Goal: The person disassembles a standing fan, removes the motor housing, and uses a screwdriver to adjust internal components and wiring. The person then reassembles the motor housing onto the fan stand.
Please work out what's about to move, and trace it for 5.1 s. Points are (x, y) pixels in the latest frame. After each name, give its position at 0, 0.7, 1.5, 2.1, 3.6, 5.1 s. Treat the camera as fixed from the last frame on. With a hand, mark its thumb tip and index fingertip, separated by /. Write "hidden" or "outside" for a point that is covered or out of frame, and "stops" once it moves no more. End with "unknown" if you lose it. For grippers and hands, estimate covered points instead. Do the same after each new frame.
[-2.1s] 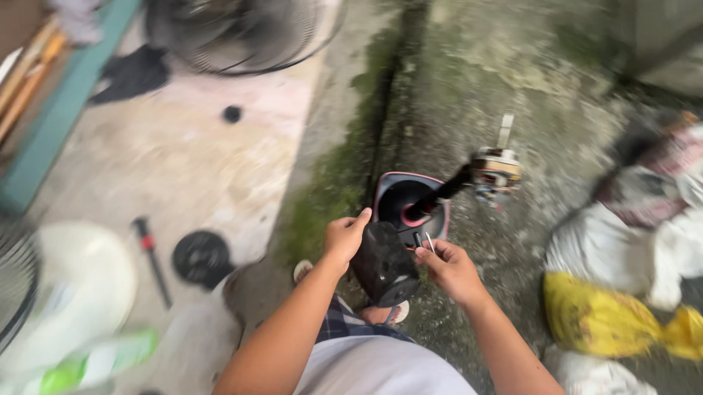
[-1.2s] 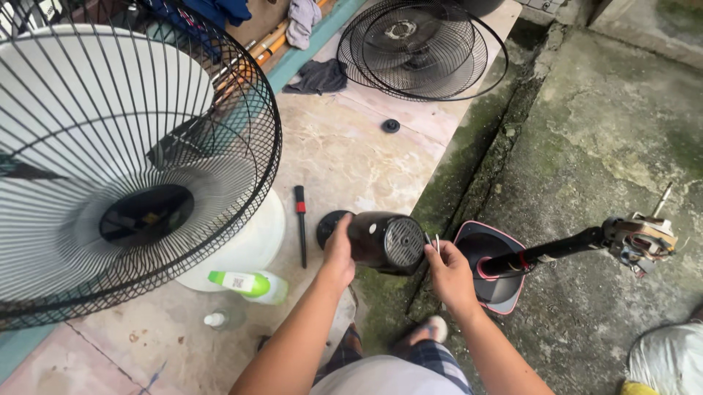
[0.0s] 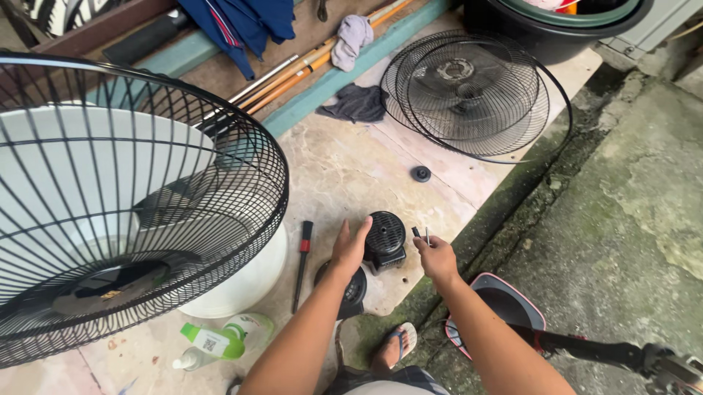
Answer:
black-handled screwdriver: (427, 238) (384, 256) (279, 377) (311, 368) (263, 345) (303, 322)
left hand: (368, 219)/(345, 219) (323, 267)/(328, 256) (261, 393)/(266, 387) outside (311, 316)/(299, 309) (311, 346)/(309, 337)
right hand: (416, 240)/(416, 246) (374, 264)/(370, 272) outside (298, 363)/(297, 360) (389, 351)/(382, 342) (398, 369)/(389, 368)

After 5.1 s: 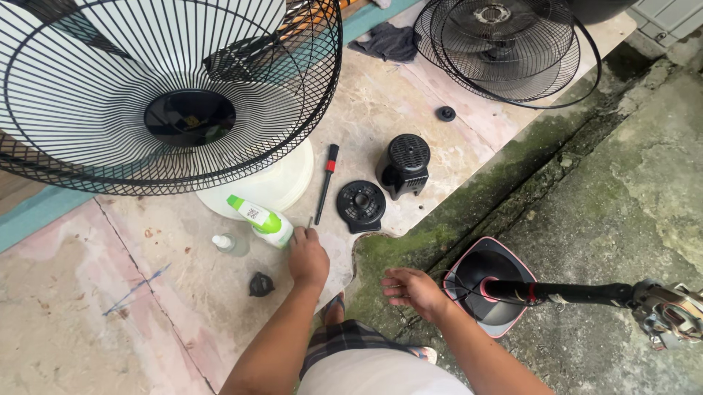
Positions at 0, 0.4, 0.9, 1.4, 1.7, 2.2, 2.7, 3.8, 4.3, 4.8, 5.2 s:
black-handled screwdriver: (309, 227) (309, 228) (302, 268) (269, 249) (255, 254) (253, 265) (256, 263) (267, 254) (267, 254) hidden hidden
black brush with red band: (326, 182) (326, 182) (326, 182) (326, 182) (326, 182) (326, 182) (326, 182) (323, 210) (441, 296) outside outside
left hand: (315, 245)/(315, 237) (315, 246)/(315, 240) (309, 272)/(304, 271) (268, 253)/(258, 247) (256, 259)/(246, 251) (252, 268)/(247, 263) (283, 273)/(277, 272) (321, 243)/(321, 247) (448, 267)/(449, 278) (567, 352)/(559, 372) (561, 341)/(549, 359)
right hand: (393, 271)/(384, 273) (395, 270)/(385, 272) (378, 268)/(370, 272) (316, 257)/(310, 261) (272, 263)/(275, 254) (273, 265)/(273, 260) (304, 237)/(311, 232) (342, 241)/(340, 251) (458, 351)/(450, 354) outside outside

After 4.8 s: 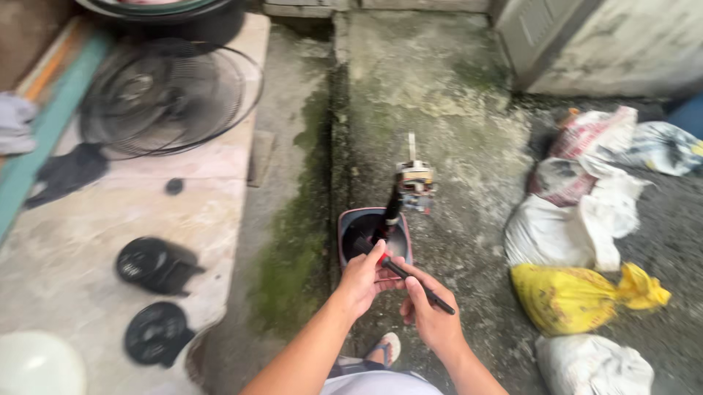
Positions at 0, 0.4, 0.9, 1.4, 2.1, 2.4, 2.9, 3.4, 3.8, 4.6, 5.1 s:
black brush with red band: (413, 281) (443, 208) (445, 202) (434, 183) (473, 151) (477, 152) (473, 155) (501, 150) (485, 175) (486, 193) (492, 192)
fan stand with exposed motor: (392, 214) (392, 214) (392, 214) (397, 204) (403, 205) (398, 206) (399, 207) (398, 208) (396, 209) (396, 205) (399, 201)
left hand: (378, 242)/(390, 256) (380, 233)/(393, 248) (378, 204)/(389, 219) (381, 181)/(385, 190) (390, 180)/(392, 183) (393, 178)/(386, 180) (419, 189)/(395, 181) (421, 202)/(397, 195) (416, 208)/(411, 205) (411, 195)/(411, 189) (422, 179)/(418, 190)
right hand: (411, 282)/(403, 266) (448, 215)/(445, 202) (448, 203)/(439, 199) (442, 186)/(437, 186) (483, 149)/(474, 155) (483, 141)/(474, 151) (492, 133)/(480, 149) (518, 137)/(500, 149) (495, 162)/(481, 174) (491, 186)/(480, 195) (499, 184)/(486, 193)

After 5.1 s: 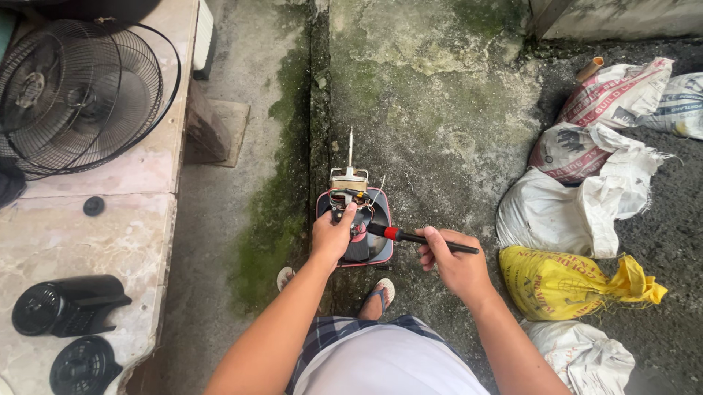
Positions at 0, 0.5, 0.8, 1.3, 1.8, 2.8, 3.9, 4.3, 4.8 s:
black brush with red band: (422, 238) (426, 237) (427, 234) (401, 222) (408, 207) (401, 212) (367, 236) (350, 258) (327, 273)
left hand: (352, 206)/(353, 215) (353, 195)/(352, 213) (350, 184)/(341, 197) (325, 185)/(352, 206) (320, 192)/(352, 211) (319, 192)/(340, 208) (311, 208)/(337, 221) (300, 215)/(323, 230) (279, 216)/(302, 232)
right hand: (429, 231)/(417, 235) (433, 229)/(421, 234) (435, 225)/(423, 228) (408, 217)/(401, 219) (418, 201)/(406, 204) (405, 209)/(403, 211) (374, 243)/(372, 237) (349, 275)/(348, 250) (323, 285)/(328, 265)

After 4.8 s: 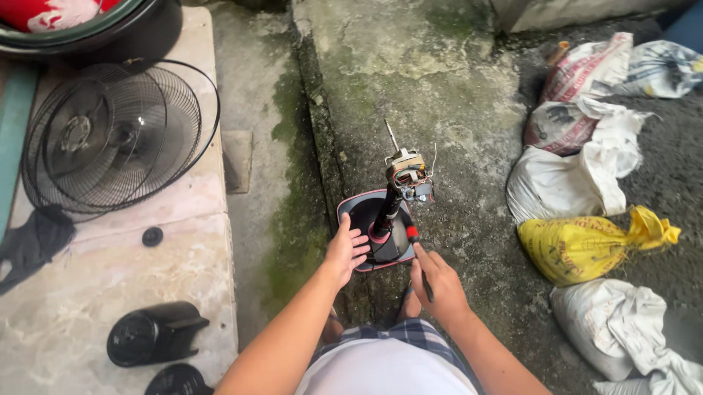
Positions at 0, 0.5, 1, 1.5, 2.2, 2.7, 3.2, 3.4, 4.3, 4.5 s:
black brush with red band: (416, 252) (415, 244) (408, 255) (416, 240) (464, 219) (461, 205) (417, 220) (406, 219) (401, 218) (394, 218)
left hand: (345, 216)/(360, 232) (337, 225)/(349, 241) (334, 224)/(347, 240) (349, 221)/(358, 236) (402, 211)/(394, 198) (392, 212)/(387, 201) (373, 220)/(376, 215) (367, 218)/(372, 216) stops
right hand: (415, 265)/(416, 244) (413, 259)/(418, 239) (405, 255)/(409, 240) (415, 250)/(416, 235) (479, 222)/(466, 215) (461, 218)/(451, 211) (416, 232)/(416, 215) (403, 236)/(405, 216) (401, 231)/(402, 214) (395, 227)/(395, 212)

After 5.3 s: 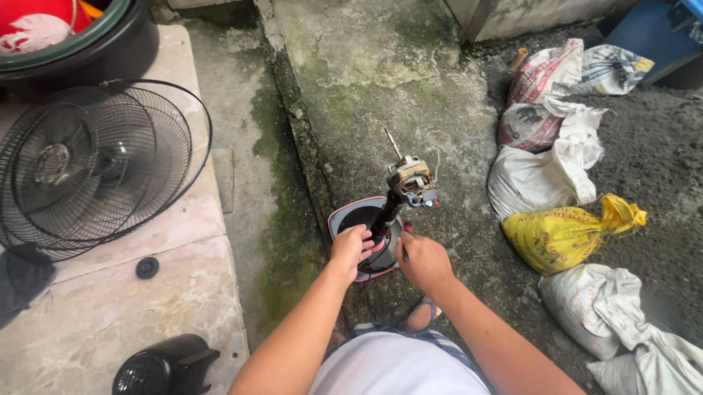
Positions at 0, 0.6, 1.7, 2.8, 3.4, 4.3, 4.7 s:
black-handled screwdriver: hidden hidden outside (282, 389) (425, 258) (434, 203) (434, 196)
black brush with red band: (403, 238) (379, 241) outside outside hidden hidden hidden
left hand: (362, 226)/(367, 226) (345, 232)/(351, 234) outside outside/(278, 383) (408, 246)/(420, 243) (412, 203)/(421, 211) (410, 210)/(415, 215)
right hand: (396, 240)/(401, 234) (379, 232)/(376, 229) outside (289, 375)/(292, 383) (443, 272)/(432, 272) (435, 210)/(444, 219) (433, 199)/(441, 209)

